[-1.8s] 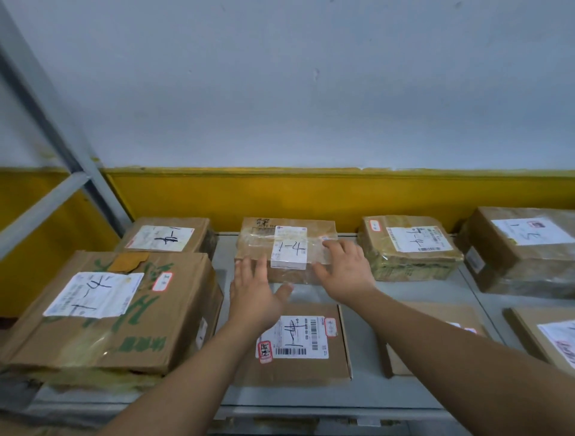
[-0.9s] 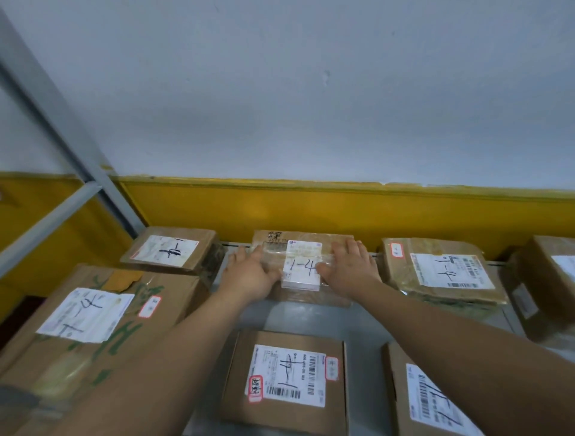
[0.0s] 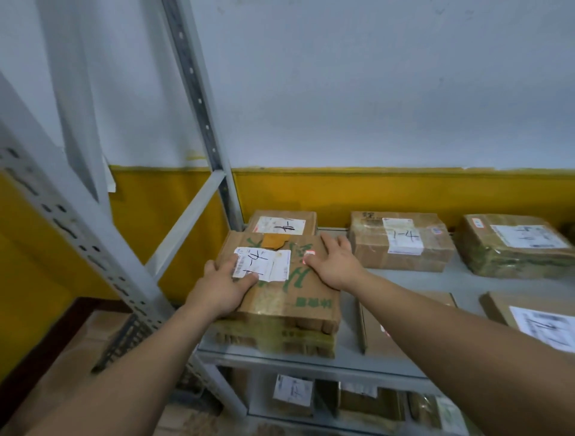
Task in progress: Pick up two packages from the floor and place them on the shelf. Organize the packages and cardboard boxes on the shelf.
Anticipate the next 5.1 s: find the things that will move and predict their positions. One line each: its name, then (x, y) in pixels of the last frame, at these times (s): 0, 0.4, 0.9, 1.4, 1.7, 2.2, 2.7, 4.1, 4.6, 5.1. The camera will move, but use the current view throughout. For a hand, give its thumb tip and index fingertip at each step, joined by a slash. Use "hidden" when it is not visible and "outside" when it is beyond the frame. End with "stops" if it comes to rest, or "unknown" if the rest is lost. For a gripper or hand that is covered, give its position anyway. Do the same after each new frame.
small taped cardboard box marked 1-6: hidden hidden hidden hidden hidden hidden hidden (284, 409) (292, 394) (286, 389)
left hand: (257, 271)/(235, 252) (256, 266)/(235, 249) (280, 252)/(260, 226) (286, 240)/(265, 220) (285, 241)/(264, 221) (286, 236)/(264, 220) (291, 241)/(268, 220) outside/(283, 416) (290, 411)/(280, 379) (283, 406)/(276, 372)
right hand: (304, 254)/(322, 230) (304, 251)/(323, 229) (303, 240)/(321, 221) (293, 210)/(303, 200) (284, 225)/(290, 210) (283, 223)/(288, 206) (305, 210)/(316, 194) (328, 421)/(339, 398) (303, 387)/(307, 374) (293, 379)/(303, 358)

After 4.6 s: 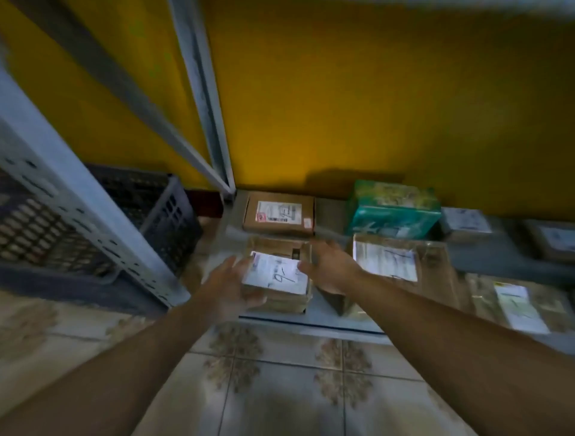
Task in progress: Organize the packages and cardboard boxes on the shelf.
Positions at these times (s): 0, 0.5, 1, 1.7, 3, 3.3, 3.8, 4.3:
small taped cardboard box marked 1-6: (277, 274) (264, 272) stops
teal printed box: (394, 211) (394, 211) (394, 211) (394, 211) (394, 211) (394, 211) (392, 213) (375, 212)
left hand: (273, 297)/(254, 256) (258, 298)/(249, 251) (305, 251)/(289, 222) (305, 253)/(286, 227) (304, 221)/(297, 202) (321, 234)/(309, 213) (304, 248)/(302, 229) (303, 248)/(303, 228)
right hand: (296, 264)/(302, 248) (276, 261)/(293, 234) (335, 239)/(345, 228) (343, 250)/(358, 231) (335, 240)/(349, 232) (342, 235)/(355, 225) (357, 203)/(379, 181) (339, 204)/(360, 182)

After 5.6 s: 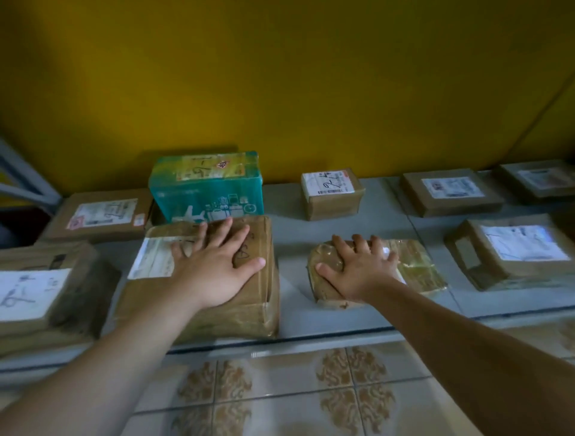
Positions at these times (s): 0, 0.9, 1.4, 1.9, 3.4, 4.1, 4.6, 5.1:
crumpled taped brown package marked 1-6: (376, 271) (355, 282) (371, 285) (356, 283) stops
cardboard box with blue-white label marked 1-7: (514, 252) (514, 252) (514, 252) (514, 252) (543, 254) (527, 261) stops
left hand: (262, 254)/(248, 220) (268, 247)/(247, 215) (286, 243)/(255, 207) (280, 246)/(259, 209) (459, 264)/(429, 236) (441, 260)/(422, 242) (508, 229)/(469, 210) (531, 234)/(486, 215)
right hand: (318, 261)/(334, 230) (314, 274)/(328, 242) (334, 264)/(347, 237) (311, 202)/(321, 173) (521, 243)/(524, 218) (517, 256)/(519, 226) outside outside

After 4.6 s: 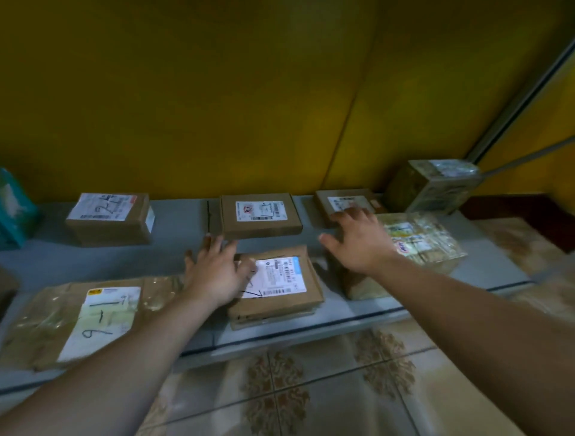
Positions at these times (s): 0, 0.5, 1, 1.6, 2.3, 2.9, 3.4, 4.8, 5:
left hand: (254, 254)/(237, 235) (288, 257)/(265, 238) (283, 233)/(262, 214) (266, 230)/(265, 207) (319, 264)/(298, 234) (391, 230)/(369, 208) (403, 238)/(377, 211) stops
right hand: (319, 233)/(334, 210) (342, 232)/(351, 208) (345, 232)/(352, 208) (344, 233)/(352, 208) (342, 239)/(350, 215) (412, 226)/(413, 213) (401, 205)/(401, 200) (364, 224)/(356, 207) (362, 223)/(355, 205)

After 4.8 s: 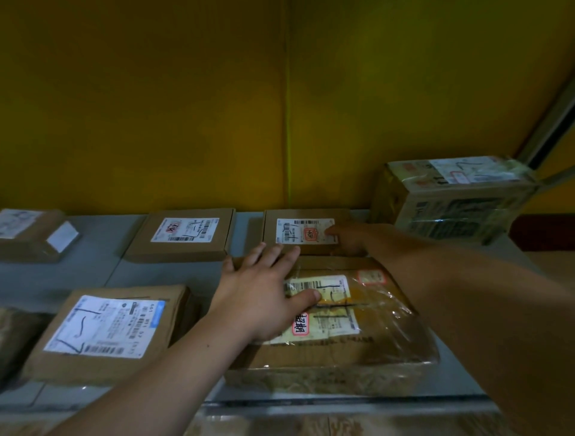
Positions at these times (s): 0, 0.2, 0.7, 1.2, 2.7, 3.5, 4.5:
crumpled taped brown package marked 1-6: (18, 346) (18, 346) (18, 346) (18, 346) (18, 346) (18, 346) outside
left hand: (318, 286)/(298, 236) (318, 287)/(298, 237) (317, 285)/(297, 238) (327, 279)/(303, 236) (328, 273)/(304, 234) (173, 312)/(157, 271) (3, 348)/outside
right hand: (328, 252)/(328, 227) (326, 250)/(327, 224) (351, 192)/(355, 166) (387, 196)/(411, 161) (350, 232)/(369, 202) (246, 303)/(272, 251) (58, 357)/(100, 289)

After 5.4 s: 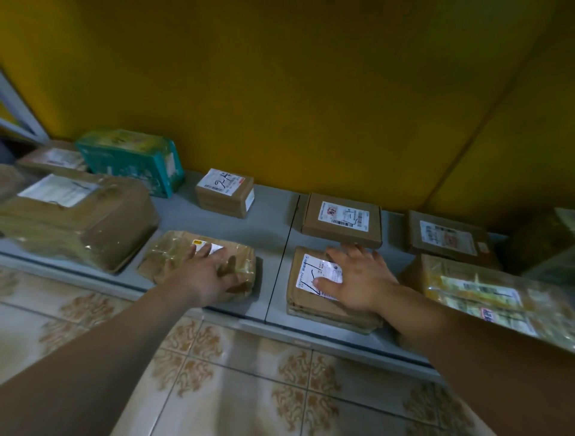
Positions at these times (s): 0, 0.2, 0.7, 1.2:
small cardboard box marked 2-4: (226, 192) (226, 192) (229, 190) (237, 190)
left hand: (242, 272)/(226, 243) (218, 266)/(203, 236) (203, 257)/(190, 229) (204, 257)/(191, 229)
right hand: (313, 277)/(325, 244) (297, 264)/(308, 232) (222, 207)/(236, 180) (223, 208)/(231, 178)

